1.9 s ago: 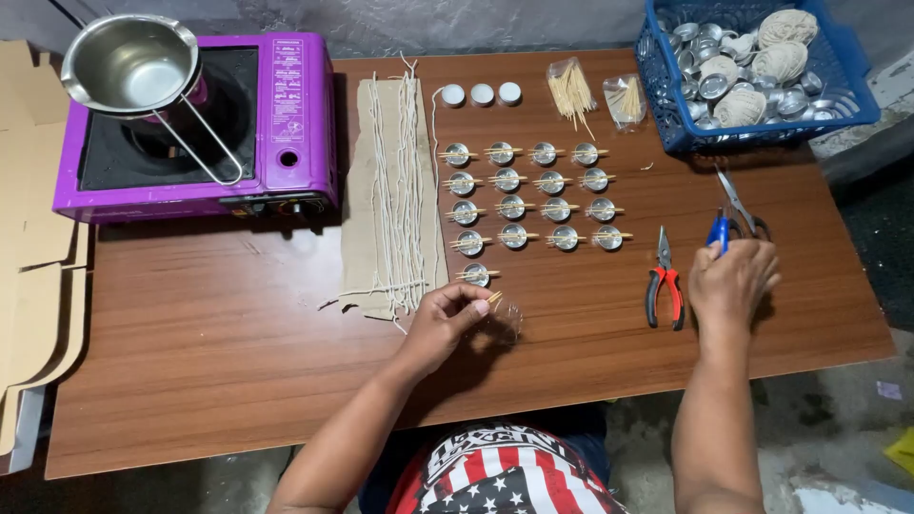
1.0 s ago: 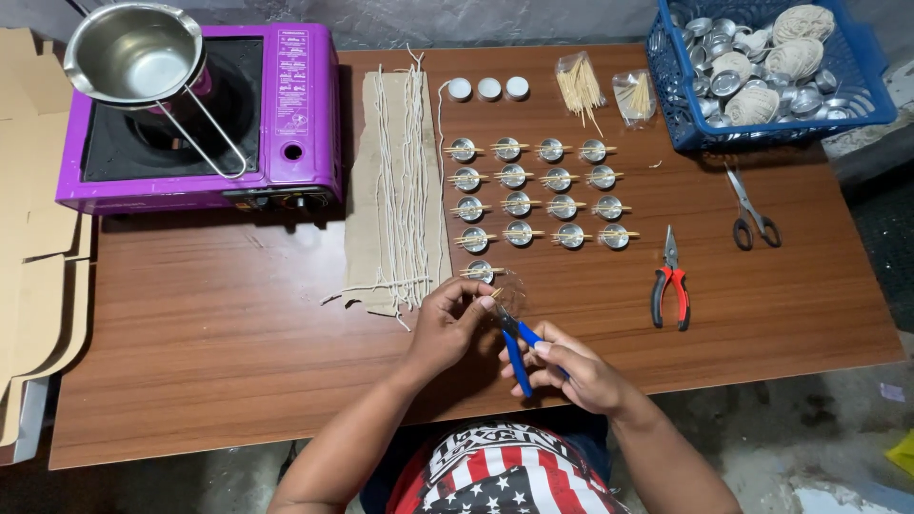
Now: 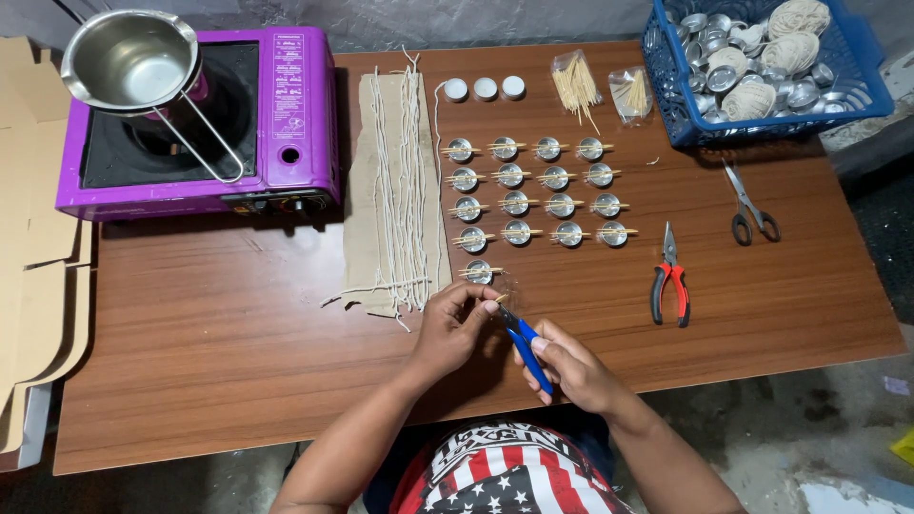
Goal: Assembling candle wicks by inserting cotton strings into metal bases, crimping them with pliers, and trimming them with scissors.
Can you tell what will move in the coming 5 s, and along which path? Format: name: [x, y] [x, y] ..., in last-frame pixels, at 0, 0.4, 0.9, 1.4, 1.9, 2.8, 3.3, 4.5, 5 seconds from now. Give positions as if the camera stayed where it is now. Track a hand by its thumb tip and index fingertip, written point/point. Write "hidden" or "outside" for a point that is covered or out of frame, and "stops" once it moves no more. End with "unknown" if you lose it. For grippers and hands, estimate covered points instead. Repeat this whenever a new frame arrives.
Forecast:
blue-handled flush cutters: [523, 341] [531, 352] [651, 273] [705, 237] [706, 248] stops
red and black needle-nose pliers: [670, 271] [670, 271] [670, 271] [670, 271] [656, 258] [511, 320] [505, 325] [503, 335] [521, 355]
wire-bound pair of toothpicks: [498, 300] [505, 308] [495, 300] [502, 299] [498, 289] [492, 287] [489, 290] [493, 302] [499, 329]
left hand: [498, 303]/[499, 297] [504, 310]/[505, 307] [491, 301]/[493, 295] [499, 307]/[501, 300] [493, 294]/[491, 283] [489, 294]/[489, 281] [485, 294]/[488, 287] [491, 309]/[493, 300] [496, 336]/[499, 329]
right hand: [536, 339]/[523, 355] [546, 350]/[532, 363] [640, 294]/[663, 276] [688, 251]/[720, 232] [645, 277]/[669, 291] [529, 353]/[547, 348] [529, 350]/[546, 348] [533, 356]/[548, 352] [559, 362]/[569, 355]

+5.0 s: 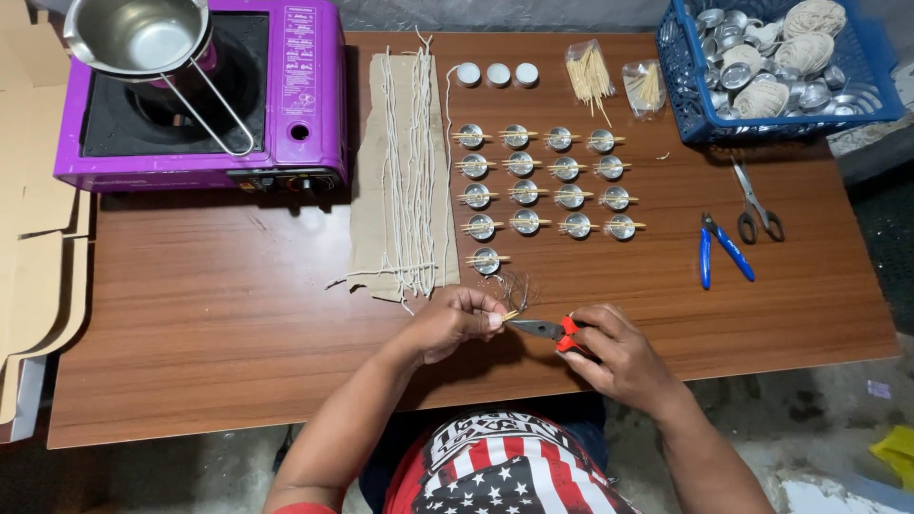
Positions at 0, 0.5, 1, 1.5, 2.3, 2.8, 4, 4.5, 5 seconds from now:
wire-bound pair of toothpicks: [507, 317] [509, 334] [510, 347] [509, 358] [514, 306] [511, 295] [511, 294] [510, 298] [517, 338]
left hand: [504, 324]/[506, 317] [505, 338]/[509, 340] [506, 351]/[506, 350] [502, 359]/[504, 358] [506, 307]/[513, 308] [505, 307]/[507, 303] [506, 307]/[507, 302] [504, 310]/[504, 308] [510, 352]/[511, 349]
right hand: [565, 352]/[576, 346] [560, 373]/[575, 358] [561, 368]/[575, 355] [565, 368]/[573, 356] [561, 350]/[574, 336] [561, 348]/[575, 339] [551, 351]/[569, 346] [555, 349]/[574, 343] [558, 373]/[570, 358]

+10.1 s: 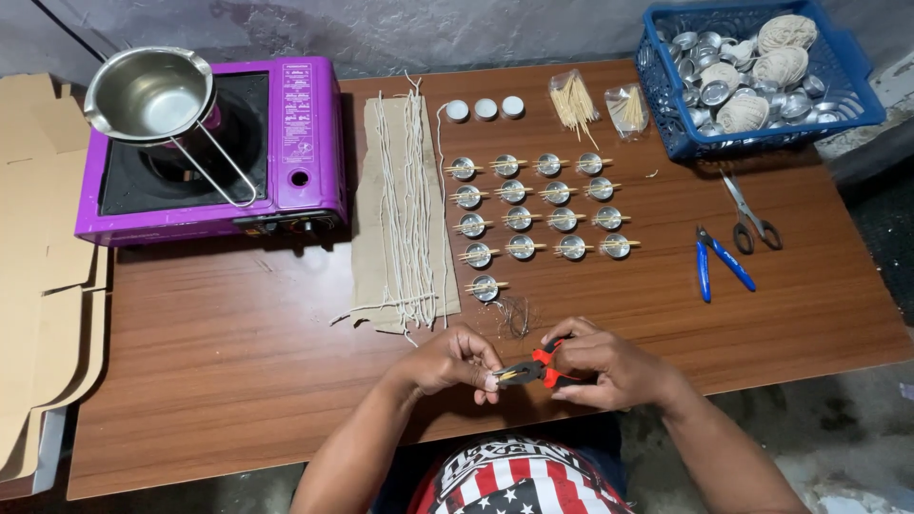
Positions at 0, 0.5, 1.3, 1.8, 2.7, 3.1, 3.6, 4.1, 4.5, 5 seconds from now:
red and black needle-nose pliers: [546, 367] [547, 369] [546, 359] [545, 352] [545, 347] [547, 347] [553, 359] [545, 371] [549, 374] [605, 320]
wire-bound pair of toothpicks: [506, 376] [505, 379] [501, 357] [506, 328] [503, 326] [503, 325] [513, 340] [516, 338] [520, 339] [497, 327]
left hand: [499, 388]/[500, 384] [499, 391]/[502, 386] [498, 371]/[499, 368] [500, 339]/[499, 339] [498, 336]/[498, 336] [496, 335]/[497, 335] [506, 351]/[504, 354] [504, 350]/[506, 350] [505, 351]/[510, 350] [490, 340]/[492, 334]
right hand: [554, 396]/[562, 384] [555, 397]/[565, 385] [552, 393]/[560, 380] [547, 390]/[562, 377] [548, 382]/[566, 374] [549, 384]/[567, 373] [555, 391]/[569, 384] [544, 411]/[559, 404] [550, 410]/[560, 406] [605, 352]/[610, 358]

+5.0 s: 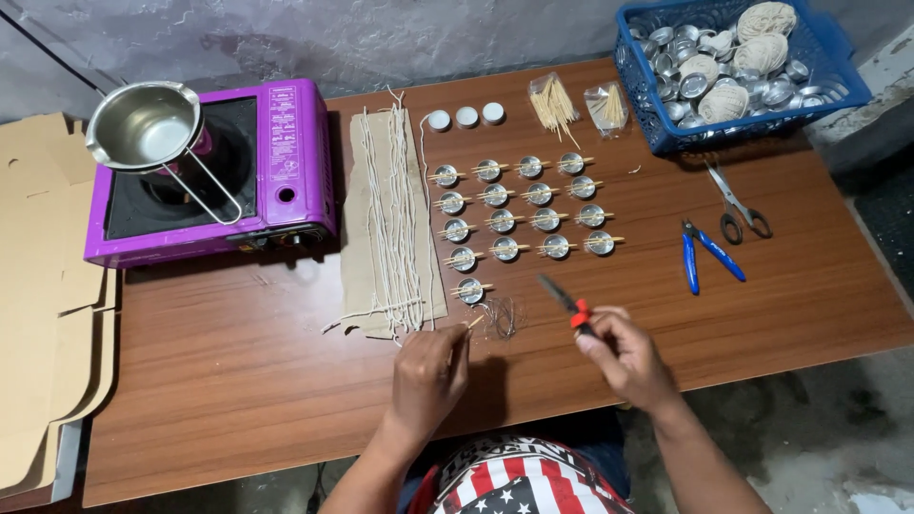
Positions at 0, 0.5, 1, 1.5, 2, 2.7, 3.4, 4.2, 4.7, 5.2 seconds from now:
red and black needle-nose pliers: [578, 313] [668, 260] stops
wire-bound pair of toothpicks: [473, 324] [458, 320] [461, 322] [491, 347] [502, 332] [538, 327] [595, 295] [501, 331] [500, 336] [500, 344]
short white cotton wick: hidden hidden hidden hidden hidden hidden [486, 317] [486, 324] [495, 334] [503, 341]
tangle of thin wire: [498, 317] [498, 317] [498, 317] [498, 317] [520, 291] [542, 310] [590, 305] stops
left hand: [467, 337]/[467, 331] [443, 331]/[451, 326] [450, 337]/[452, 332] [468, 370]/[482, 349] [464, 332]/[469, 328] [519, 320]/[523, 320] [484, 327]/[481, 317] [484, 332]/[486, 320] [494, 346]/[498, 332] [499, 353]/[503, 337]
right hand: [583, 345]/[590, 351] [656, 275]/[674, 284] [652, 283]/[672, 286] [500, 349]/[493, 345] [515, 337]/[519, 333] [553, 332]/[547, 326] [614, 311]/[611, 306] [516, 340]/[509, 333] [512, 338]/[505, 333] [511, 347]/[505, 341]

